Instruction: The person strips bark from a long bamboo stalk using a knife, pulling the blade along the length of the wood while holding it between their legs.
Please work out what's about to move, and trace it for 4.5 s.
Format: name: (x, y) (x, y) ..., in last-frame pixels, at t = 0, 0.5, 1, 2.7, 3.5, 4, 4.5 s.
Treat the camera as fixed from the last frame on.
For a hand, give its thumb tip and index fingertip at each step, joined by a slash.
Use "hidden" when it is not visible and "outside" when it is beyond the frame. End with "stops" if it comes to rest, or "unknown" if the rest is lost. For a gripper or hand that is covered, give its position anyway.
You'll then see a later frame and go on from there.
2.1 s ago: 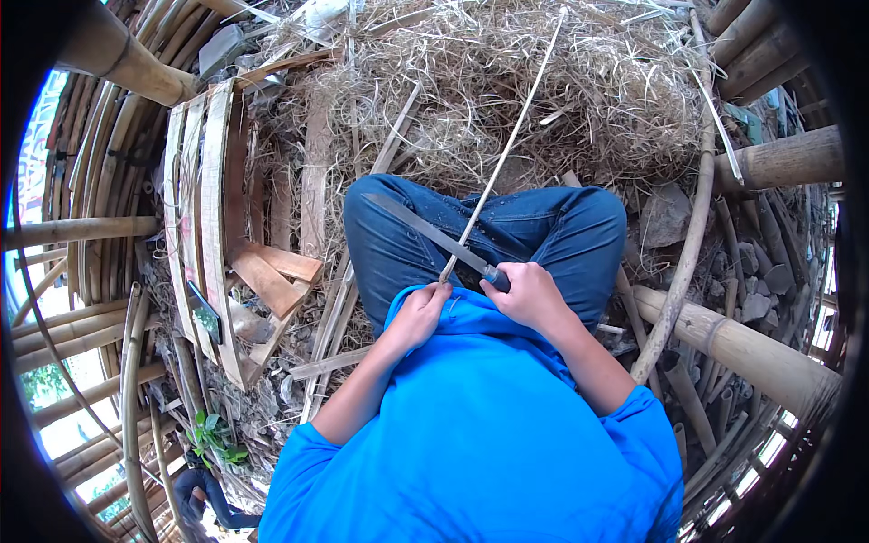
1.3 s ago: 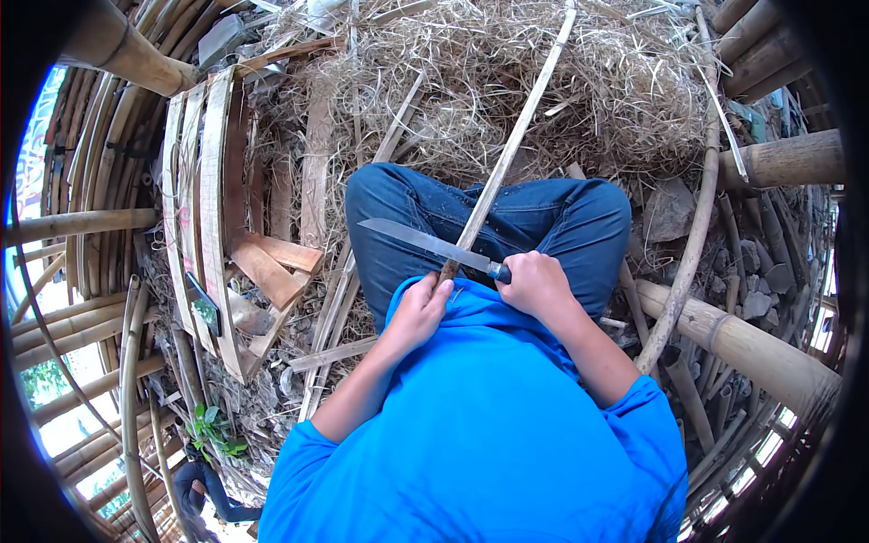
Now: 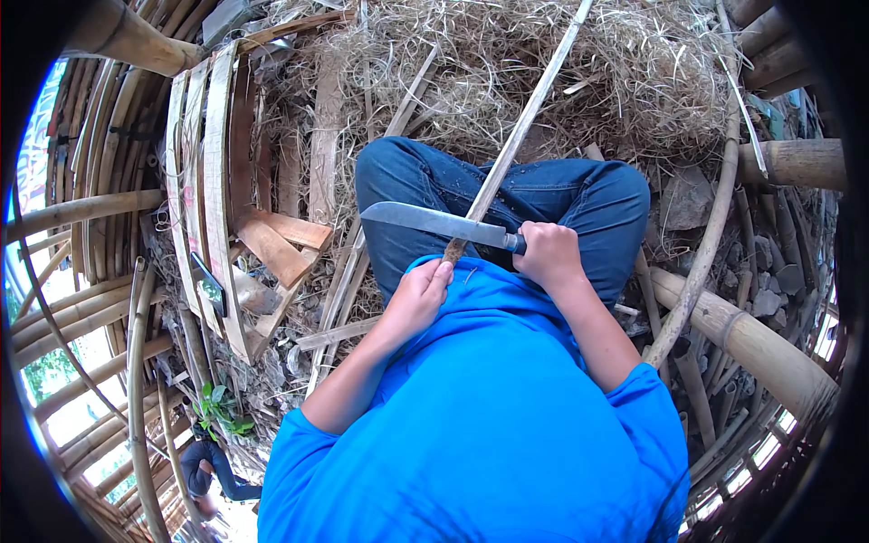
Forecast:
long knife with dark handle: (445, 224) (489, 157) (469, 180) (481, 180) (478, 188) (483, 166) (476, 141)
long thin bamboo strip: (511, 148) (505, 151) (499, 158) (552, 139) (523, 151) (536, 128) (503, 132)
left hand: (449, 259)/(447, 283) (441, 263)/(440, 288) (440, 275)/(438, 295) (482, 270)/(479, 285) (477, 253)/(472, 276) (476, 239)/(470, 262) (448, 220)/(447, 241)
right hand: (521, 244)/(527, 239) (551, 215)/(557, 212) (530, 217)/(539, 216) (540, 254)/(551, 229) (531, 235)/(550, 231) (537, 216)/(553, 216) (524, 186)/(537, 192)

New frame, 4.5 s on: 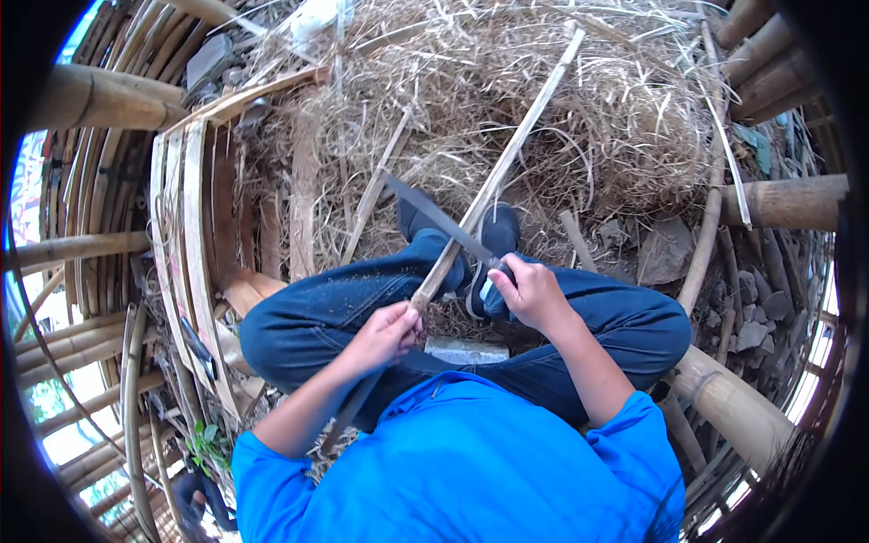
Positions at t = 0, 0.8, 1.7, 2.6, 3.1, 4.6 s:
long knife with dark handle: (445, 223) (437, 278) (420, 292) (445, 255) (450, 231) (445, 219)
long thin bamboo strip: (472, 214) (490, 234) (497, 248) (494, 245) (487, 237) (476, 253)
left hand: (417, 306)/(417, 326) (452, 328)/(445, 342) (454, 345)/(455, 358) (450, 355)/(445, 364) (441, 361)/(437, 370) (431, 373)/(431, 382)
right hand: (492, 270)/(506, 272) (488, 324)/(514, 317) (483, 333)/(511, 321) (505, 289)/(529, 283) (502, 283)/(528, 278) (501, 266)/(524, 263)

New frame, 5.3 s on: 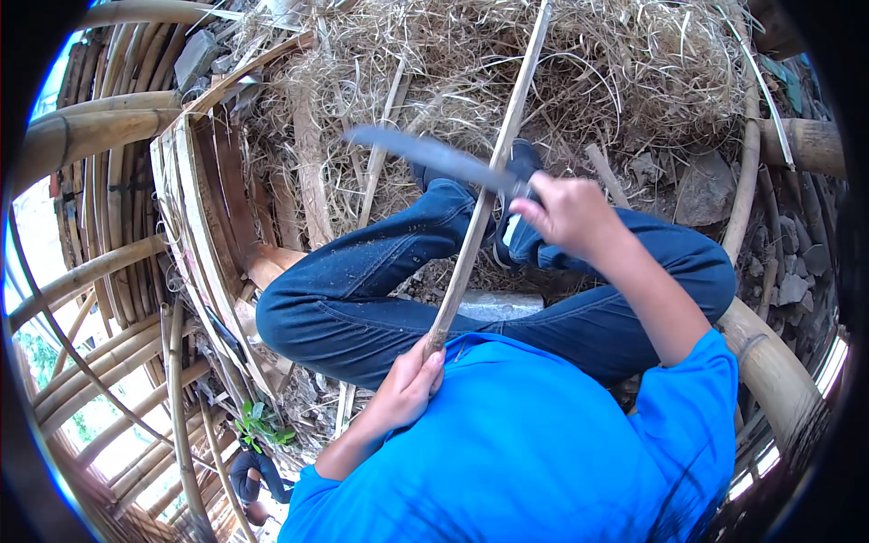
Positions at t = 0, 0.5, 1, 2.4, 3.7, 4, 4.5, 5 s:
long knife with dark handle: (441, 159) (471, 117) (480, 107) (435, 247) (449, 197) (440, 199) (454, 180) (470, 151)
long thin bamboo strip: (485, 204) (483, 197) (486, 203) (488, 212) (483, 221) (482, 227) stops
left hand: (441, 349)/(444, 359) (437, 354)/(440, 360) (431, 367)/(434, 372) (464, 366)/(445, 366) (462, 370)/(443, 363) (464, 373)/(446, 361) stops
right hand: (519, 188)/(549, 186) (527, 176)/(551, 177) (529, 166)/(554, 169) (524, 275)/(534, 266) (531, 241)/(540, 234) (528, 238)/(538, 231) (537, 220)/(549, 217) (547, 193)/(557, 188)

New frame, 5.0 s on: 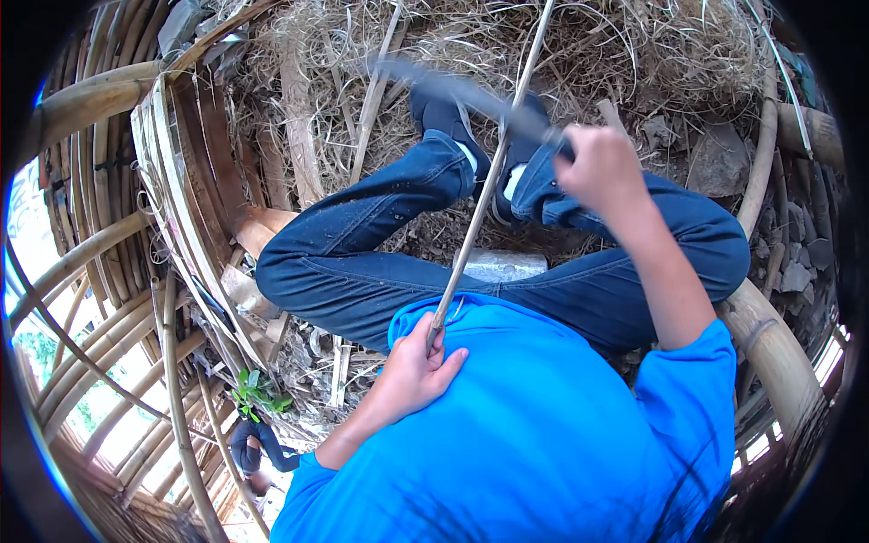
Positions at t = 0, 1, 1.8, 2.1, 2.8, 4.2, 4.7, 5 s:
long knife with dark handle: (472, 96) (464, 56) (401, 267) (425, 215) (427, 169) (458, 97) (448, 99) (435, 115)
long thin bamboo strip: (490, 181) (478, 163) (482, 170) (486, 178) (481, 162) (477, 181) stops
right hand: (558, 145)/(569, 141) (546, 97)/(556, 101) (496, 290)/(510, 278) (523, 248)/(537, 238) (522, 213)/(534, 207) (539, 158)/(550, 155) (531, 149)/(545, 145) (529, 155)/(538, 148)

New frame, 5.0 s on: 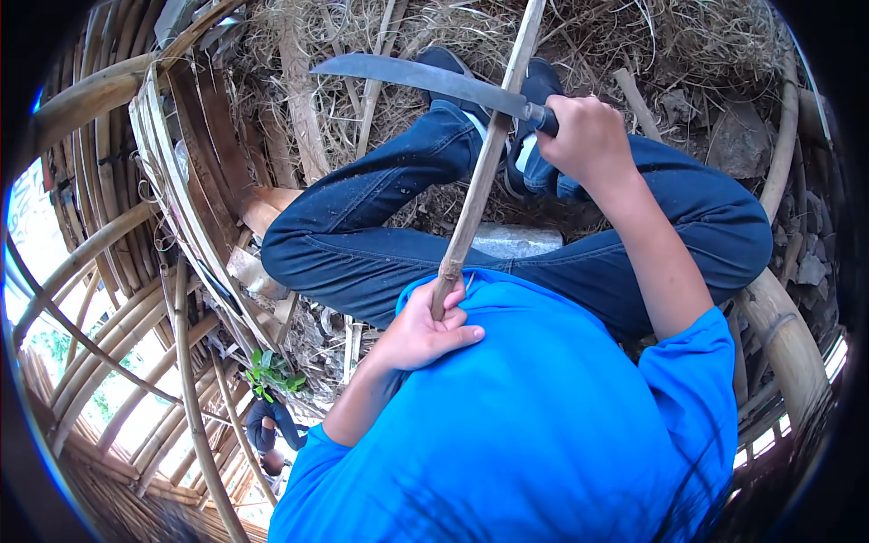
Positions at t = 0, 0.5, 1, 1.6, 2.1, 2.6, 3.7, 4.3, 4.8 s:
long knife with dark handle: (440, 81) (442, 75) (454, 59) (491, 16) (537, 8) (615, 88) (500, 66) (515, 85) (522, 65)
long thin bamboo strip: (490, 152) (487, 152) (487, 155) (482, 148) (487, 150) (494, 118) (480, 145) (503, 157) (507, 153)
left hand: (482, 328)/(449, 304) (481, 331)/(444, 305) (481, 337)/(445, 310) (479, 338)/(444, 310) (475, 338)/(440, 311) (460, 295)/(442, 290) (462, 300)/(450, 273) (455, 294)/(465, 323) (460, 288)/(465, 318)
right hand: (542, 123)/(552, 116) (547, 111)/(561, 108) (554, 97)/(567, 98) (562, 69)/(574, 70) (574, 52)/(584, 54) (598, 100)/(607, 99) (565, 135)/(561, 117) (588, 132)/(579, 122) (586, 122)/(580, 114)

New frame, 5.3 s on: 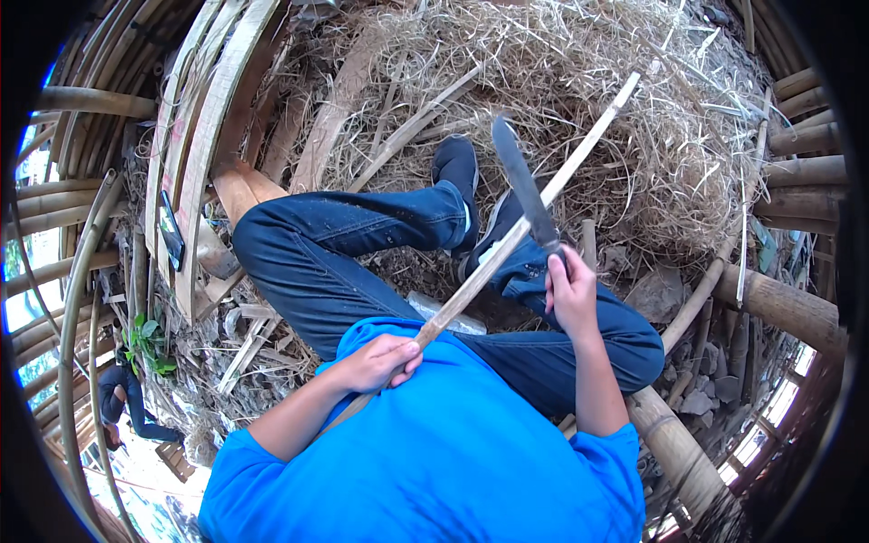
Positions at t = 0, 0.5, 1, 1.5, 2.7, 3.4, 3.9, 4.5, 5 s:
long knife with dark handle: (528, 194) (523, 207) (516, 204) (517, 201) (405, 279) (420, 254) (490, 194) (505, 166) (570, 144)
long thin bamboo strip: (500, 252) (498, 258) (502, 251) (500, 248) (516, 225) (503, 230) (497, 226) (498, 217) (503, 226)
left hand: (419, 340)/(408, 368) (415, 343)/(406, 369) (414, 341)/(403, 367) (411, 344)/(399, 371) (422, 329)/(413, 355) (420, 323)/(412, 350) (414, 321)/(407, 349) (406, 323)/(397, 350) (399, 338)/(390, 365)
right hand: (556, 250)/(548, 243) (554, 260)/(546, 253) (548, 262)/(541, 252) (544, 261)/(535, 256) (466, 315)/(479, 318) (479, 294)/(489, 296) (530, 251)/(535, 253) (541, 221)/(548, 225) (574, 199)/(576, 202)

